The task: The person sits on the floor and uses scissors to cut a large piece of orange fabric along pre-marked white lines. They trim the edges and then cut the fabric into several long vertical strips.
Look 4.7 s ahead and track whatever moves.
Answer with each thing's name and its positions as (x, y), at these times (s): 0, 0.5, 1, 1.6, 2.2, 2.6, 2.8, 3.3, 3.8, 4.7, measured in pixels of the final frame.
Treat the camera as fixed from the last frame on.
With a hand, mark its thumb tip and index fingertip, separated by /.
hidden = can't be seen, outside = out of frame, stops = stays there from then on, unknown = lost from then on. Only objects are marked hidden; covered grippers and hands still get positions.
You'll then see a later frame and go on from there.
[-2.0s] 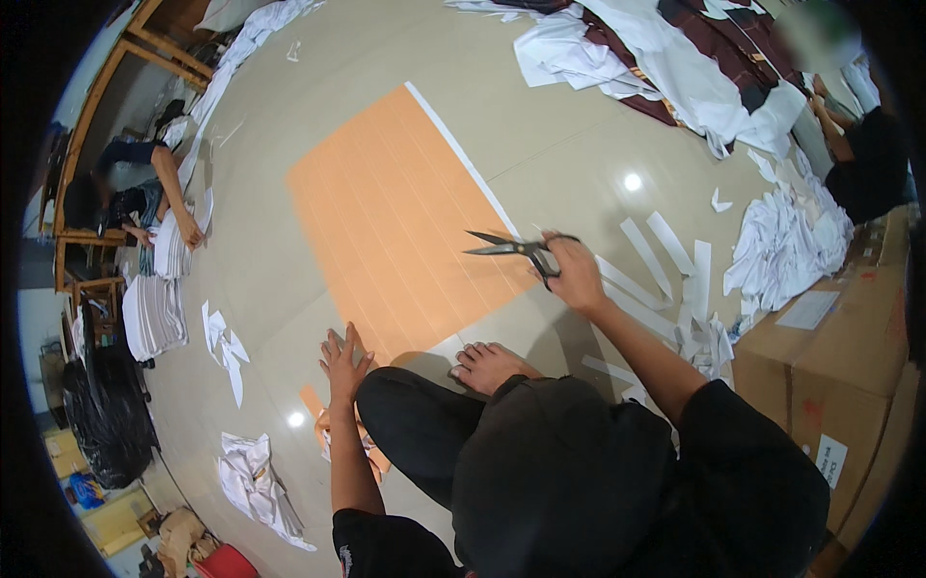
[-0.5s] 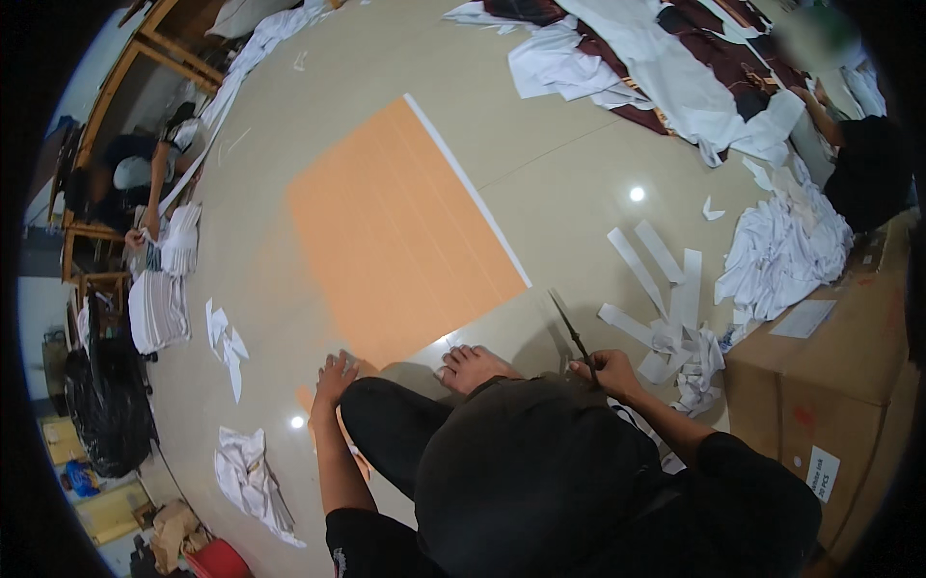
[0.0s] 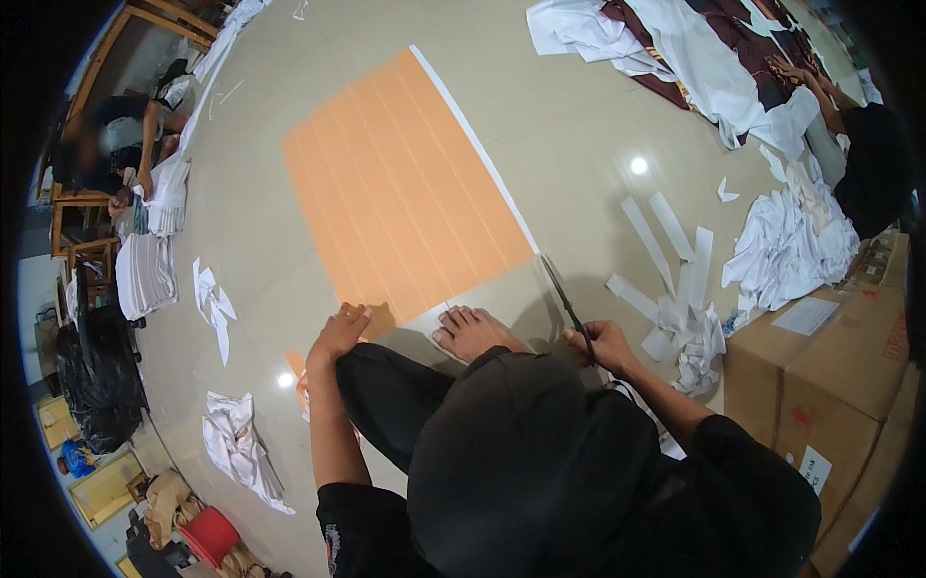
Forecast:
black tailor scissors: (572, 314) (561, 310) (559, 305) (561, 305) (557, 298) (556, 293) (556, 292) (556, 293) (557, 294) (553, 287)
left hand: (369, 312)/(363, 308) (453, 288)/(457, 285) (521, 264)/(530, 269) (527, 258)/(534, 268) stops
right hand: (567, 333)/(578, 348) (554, 327)/(567, 347) (557, 326)/(566, 343) (562, 330)/(570, 347) (552, 310)/(560, 330) (552, 310)/(561, 329) (552, 311)/(561, 330) (553, 312)/(562, 330) (553, 315)/(566, 331) (551, 307)/(561, 324)

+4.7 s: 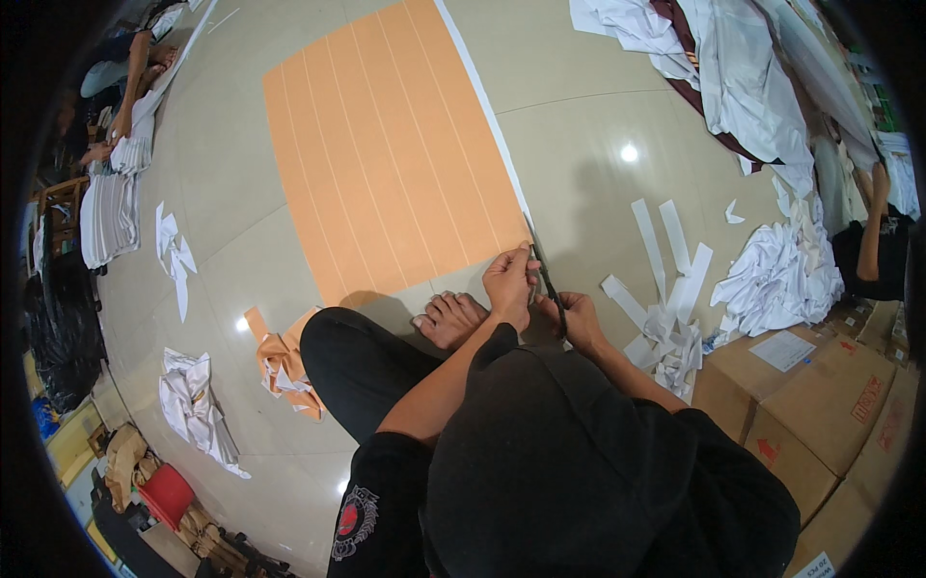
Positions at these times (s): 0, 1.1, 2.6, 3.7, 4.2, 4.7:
black tailor scissors: (544, 275) (539, 258) (537, 242) (538, 244) (534, 231) (532, 228)
right hand: (539, 296)/(547, 315) (537, 285)/(543, 303) (532, 266)/(540, 281) (532, 270)/(538, 282) (531, 256)/(537, 268) (527, 252)/(533, 263)

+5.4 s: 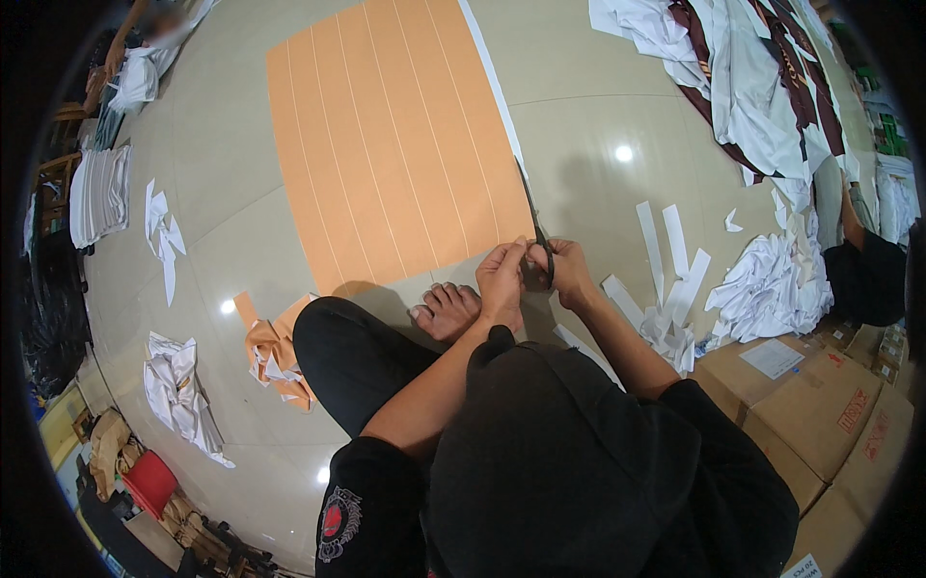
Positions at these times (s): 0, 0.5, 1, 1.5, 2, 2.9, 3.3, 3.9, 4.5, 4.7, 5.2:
black tailor scissors: (535, 224) (530, 211) (530, 203) (530, 204) (529, 203) (526, 188) (526, 187) (525, 187) (527, 189) (526, 190) (521, 171)
right hand: (529, 249)/(535, 259) (529, 238)/(535, 250) (526, 229)/(531, 241) (529, 234)/(535, 243) (528, 231)/(535, 245) (521, 211)/(527, 228) (524, 215)/(528, 228) (521, 212)/(527, 228) (522, 217)/(529, 231) (523, 218)/(528, 231) (516, 192)/(525, 214)

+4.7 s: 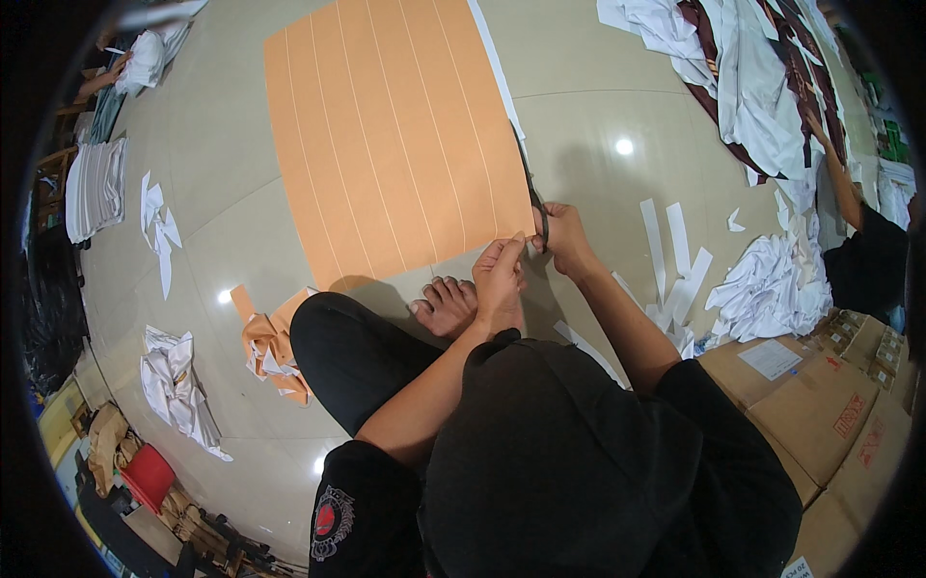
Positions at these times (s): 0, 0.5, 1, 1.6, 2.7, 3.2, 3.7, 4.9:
black tailor scissors: (530, 184) (525, 165) (525, 165) (524, 159) (519, 143) (517, 135) (516, 130) (508, 109)
right hand: (526, 212)/(531, 225) (519, 186)/(528, 207) (520, 193)/(528, 208) (519, 182)/(526, 199) (513, 163)/(522, 181) (509, 158)/(520, 173) (509, 152)/(522, 170) (503, 129)/(513, 146)

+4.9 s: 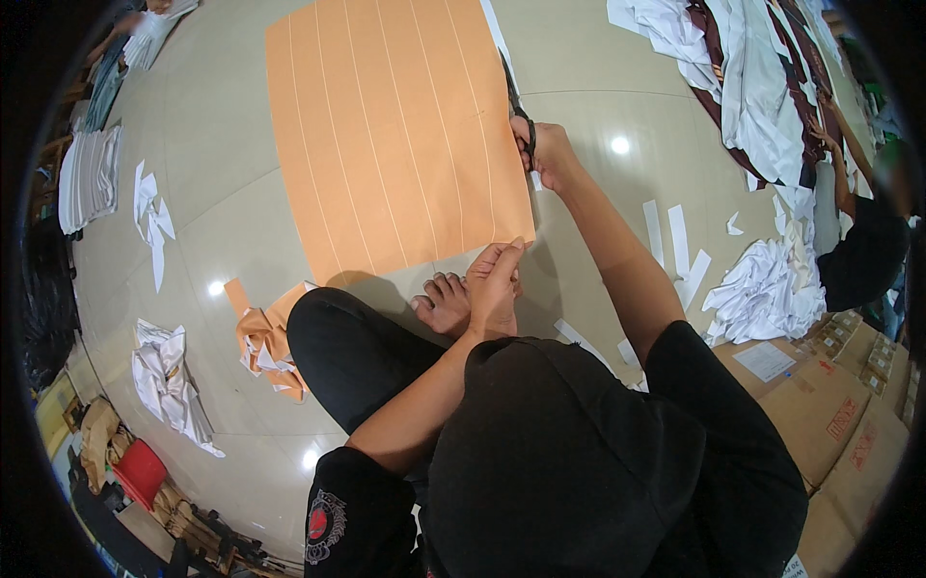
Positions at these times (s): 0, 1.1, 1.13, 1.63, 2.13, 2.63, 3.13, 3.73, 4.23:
black tailor scissors: (515, 105) (515, 100) (515, 100) (514, 98) (513, 92) (511, 84) (512, 87) (507, 70) (507, 71)
right hand: (509, 125)/(519, 142) (508, 122)/(522, 137) (508, 122)/(522, 136) (506, 120)/(519, 133) (504, 114)/(518, 129) (500, 103)/(513, 117) (500, 104)/(512, 118) (497, 88)/(507, 101) (495, 88)/(506, 100)

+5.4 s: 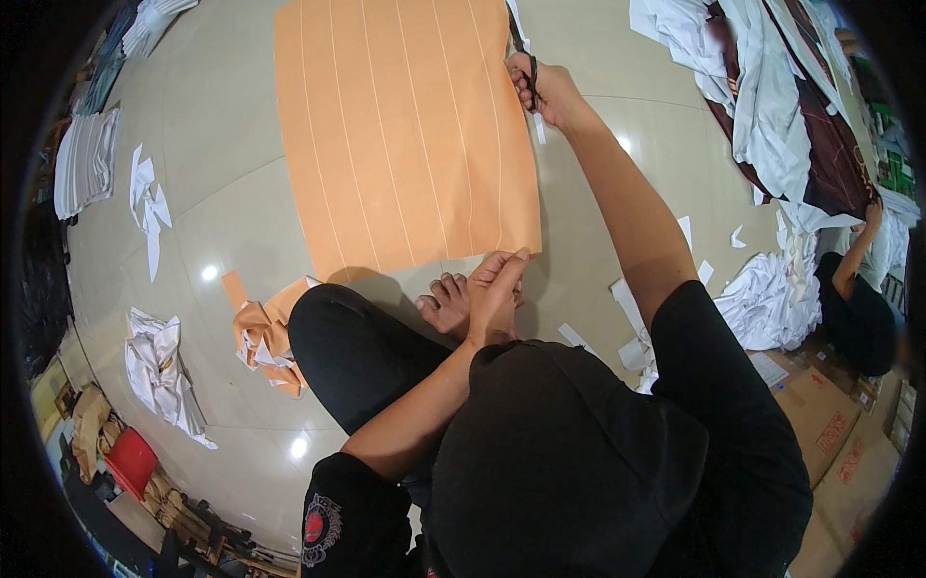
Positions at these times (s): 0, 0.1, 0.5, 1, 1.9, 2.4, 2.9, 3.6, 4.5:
black tailor scissors: (521, 46) (517, 44) (516, 40) (517, 40) (517, 33) (516, 28) (515, 28) (514, 21) (519, 10)
right hand: (508, 63)/(519, 77) (506, 59)/(517, 72) (501, 54)/(513, 67) (503, 54)/(515, 67) (500, 42)/(512, 53) (499, 35)/(512, 48) (497, 34)/(506, 44) (494, 24)/(506, 31) (495, 4)/(505, 14)

